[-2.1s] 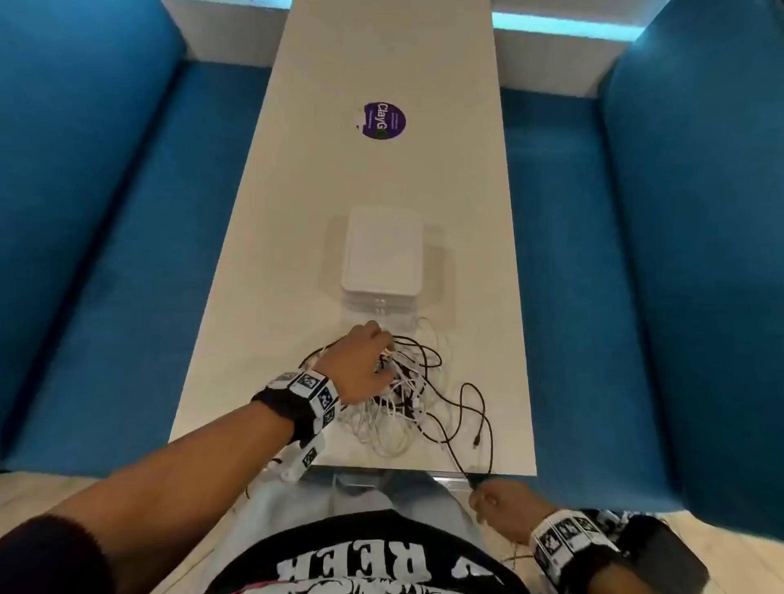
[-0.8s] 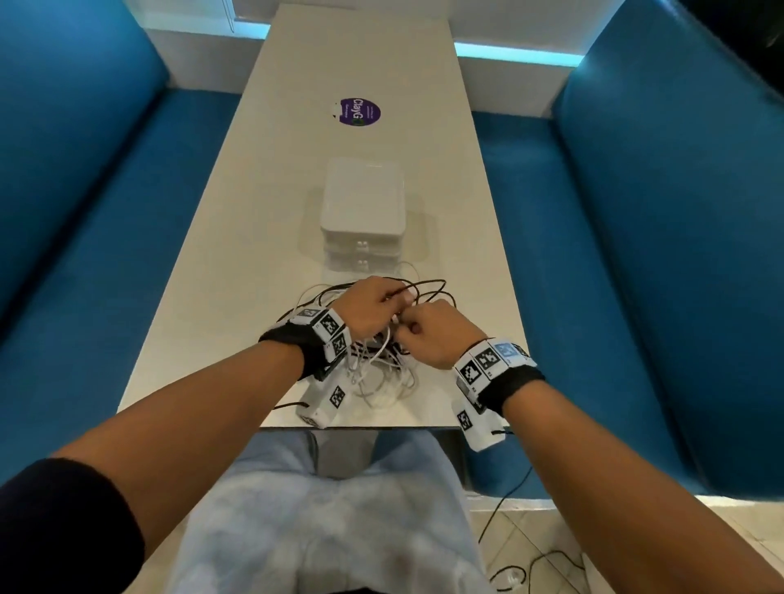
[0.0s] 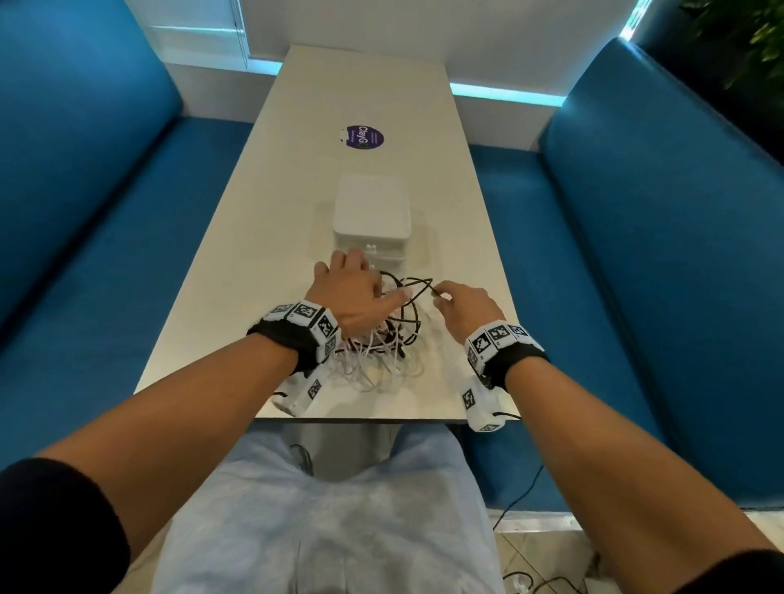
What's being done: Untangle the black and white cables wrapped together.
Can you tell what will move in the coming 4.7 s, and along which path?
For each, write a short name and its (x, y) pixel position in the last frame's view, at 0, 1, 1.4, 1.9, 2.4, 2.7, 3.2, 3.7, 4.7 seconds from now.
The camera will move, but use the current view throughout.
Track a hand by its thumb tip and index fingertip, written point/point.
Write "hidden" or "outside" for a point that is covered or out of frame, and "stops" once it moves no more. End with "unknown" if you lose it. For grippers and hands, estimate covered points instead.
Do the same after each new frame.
tangled bundle of white cables: (374, 343) (349, 347) (335, 342) (336, 347) (337, 344) (337, 344) (334, 341) (331, 343) (323, 341)
thin black cable: (410, 300) (416, 358) (408, 352) (407, 359) (412, 358) (410, 357) (414, 350) (412, 353) (414, 359)
long black cable: (386, 331) (293, 317) (278, 315) (275, 317) (276, 314) (274, 314) (275, 312) (274, 313) (268, 316)
left hand: (404, 289)/(375, 303) (401, 311)/(393, 318) (389, 327)/(387, 317) (382, 314)/(384, 319) (401, 311)/(389, 324) (384, 313)/(388, 315) (369, 320)/(385, 318) (379, 321)/(379, 321) (386, 324)/(373, 323)
right hand: (438, 294)/(433, 293) (413, 282)/(407, 304) (439, 291)/(436, 296) (408, 294)/(401, 295) (402, 310)/(405, 326) (410, 309)/(414, 311) (436, 302)/(434, 292) (429, 308)/(431, 309) (405, 313)/(406, 316)

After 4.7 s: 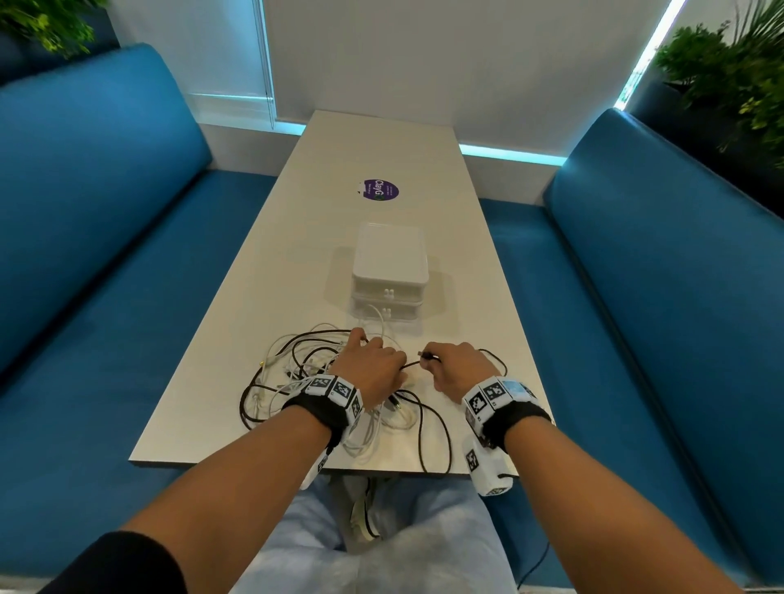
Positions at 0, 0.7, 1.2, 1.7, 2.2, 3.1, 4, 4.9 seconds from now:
tangled bundle of white cables: (338, 386) (338, 383) (332, 383) (330, 382) (331, 383) (333, 383) (335, 382) (327, 374)
thin black cable: (431, 407) (466, 340) (467, 344) (472, 359) (507, 341) (497, 345) (506, 343) (513, 353)
left hand: (403, 369)/(389, 368) (395, 374)/(394, 369) (390, 373)/(398, 360) (396, 377)/(392, 373) (393, 375)/(397, 369) (391, 376)/(402, 366) (400, 373)/(403, 371) (402, 374)/(424, 347)
right hand: (423, 358)/(423, 361) (432, 358)/(440, 314) (412, 368)/(406, 360) (492, 352)/(494, 361) (409, 378)/(409, 384) (413, 371)/(416, 377) (426, 373)/(419, 374) (430, 372)/(436, 377)

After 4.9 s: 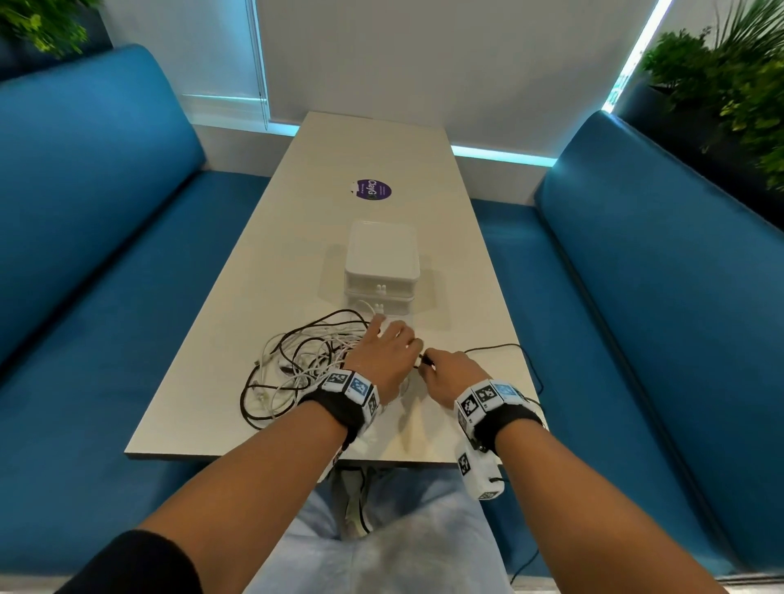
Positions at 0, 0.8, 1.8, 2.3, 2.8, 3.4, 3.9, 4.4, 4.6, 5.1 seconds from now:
tangled bundle of white cables: (321, 367) (323, 368) (321, 363) (321, 362) (326, 363) (324, 362) (337, 381) (340, 378) stops
thin black cable: (502, 345) (493, 359) (507, 356) (510, 348) (510, 364) (513, 346) (509, 370) stops
left hand: (394, 367)/(416, 341) (395, 367)/(394, 364) (395, 366)/(395, 366) (401, 364)/(402, 364) (390, 368)/(402, 348) (398, 370)/(405, 341) (368, 338)/(371, 323) (379, 355)/(390, 355) (377, 352)/(383, 349) (377, 352)/(370, 355)
right hand: (422, 364)/(428, 370) (465, 364)/(468, 369) (447, 367)/(452, 373) (411, 365)/(423, 376) (452, 362)/(462, 373) (467, 349)/(471, 342) (382, 358)/(393, 363) (406, 364)/(410, 374) (402, 367)/(409, 376) (397, 370)/(386, 373)

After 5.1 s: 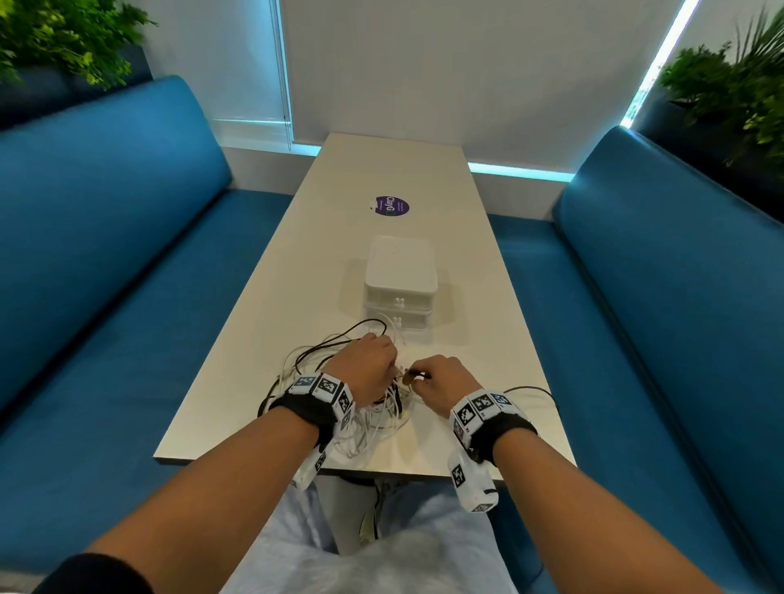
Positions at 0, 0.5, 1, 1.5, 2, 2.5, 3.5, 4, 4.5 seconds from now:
tangled bundle of white cables: (361, 394) (357, 392) (364, 394) (350, 388) (349, 386) stops
thin black cable: (529, 387) (530, 386) (532, 389) (531, 385) (537, 389) (532, 385) (525, 371) (534, 380) (528, 371)
left hand: (395, 364)/(388, 368) (382, 368)/(388, 365) (364, 352)/(387, 343) (403, 365)/(403, 365) (405, 369)/(404, 366) (402, 373)/(401, 374) (407, 378)/(404, 378) (400, 377)/(402, 377) (400, 376)/(399, 379)
right hand: (415, 383)/(404, 386) (412, 388)/(409, 391) (415, 377)/(420, 390) (415, 346)/(418, 365) (437, 356)/(441, 365) (412, 353)/(416, 365) (407, 346)/(414, 366) (439, 361)/(434, 366) (415, 372)/(423, 382)

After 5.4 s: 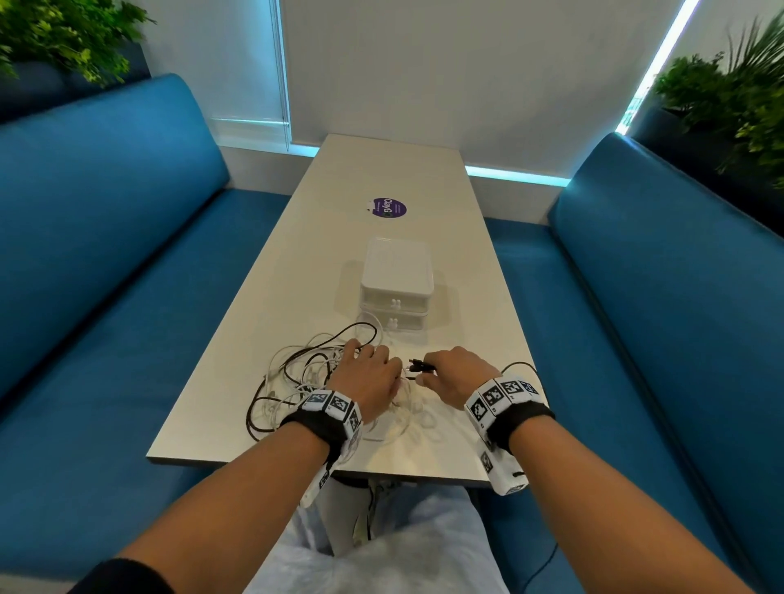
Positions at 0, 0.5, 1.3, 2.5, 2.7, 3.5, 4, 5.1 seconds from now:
thin black cable: (522, 363) (514, 377) (526, 382) (523, 379) (530, 388) (532, 392) (519, 387) (518, 386)
long black cable: (309, 354) (312, 347) (316, 349) (329, 344) (331, 345) (362, 353) (364, 352) (385, 369)
left hand: (397, 376)/(390, 371) (376, 381)/(393, 363) (382, 381)/(393, 368) (374, 381)/(399, 348) (376, 384)/(395, 364) (369, 380)/(379, 374) stops
right hand: (419, 374)/(430, 374) (452, 368)/(457, 370) (404, 377)/(411, 382) (436, 379)/(430, 373) (436, 367)/(439, 374) (461, 378)/(457, 373) (395, 382)/(400, 387) (391, 381)/(394, 387)

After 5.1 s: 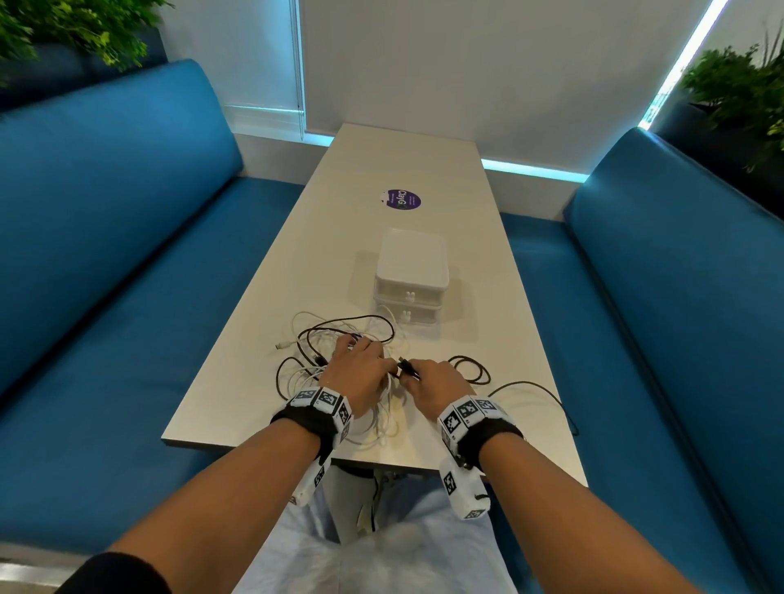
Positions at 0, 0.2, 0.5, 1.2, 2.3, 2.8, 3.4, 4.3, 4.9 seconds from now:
tangled bundle of white cables: (352, 375) (346, 374) (347, 374) (355, 377) (358, 383) (360, 390) (372, 386) (374, 381) (378, 385)
long black cable: (398, 361) (401, 371) (417, 375) (426, 362) (423, 355) (416, 359) (423, 362) stops
left hand: (380, 372)/(393, 368) (380, 372)/(393, 367) (378, 371)/(391, 365) (381, 373)/(392, 368) (372, 370)/(386, 366) (383, 369)/(382, 356) (386, 368)/(374, 319) (349, 325)/(341, 347) (355, 342)/(367, 339)
right hand: (403, 374)/(406, 379) (417, 371)/(422, 373) (461, 374)/(459, 374) (409, 374)/(415, 378) (403, 360)/(403, 349) (410, 361)/(418, 373) (433, 363)/(437, 372) (429, 363)/(434, 370) (426, 369)/(431, 375)

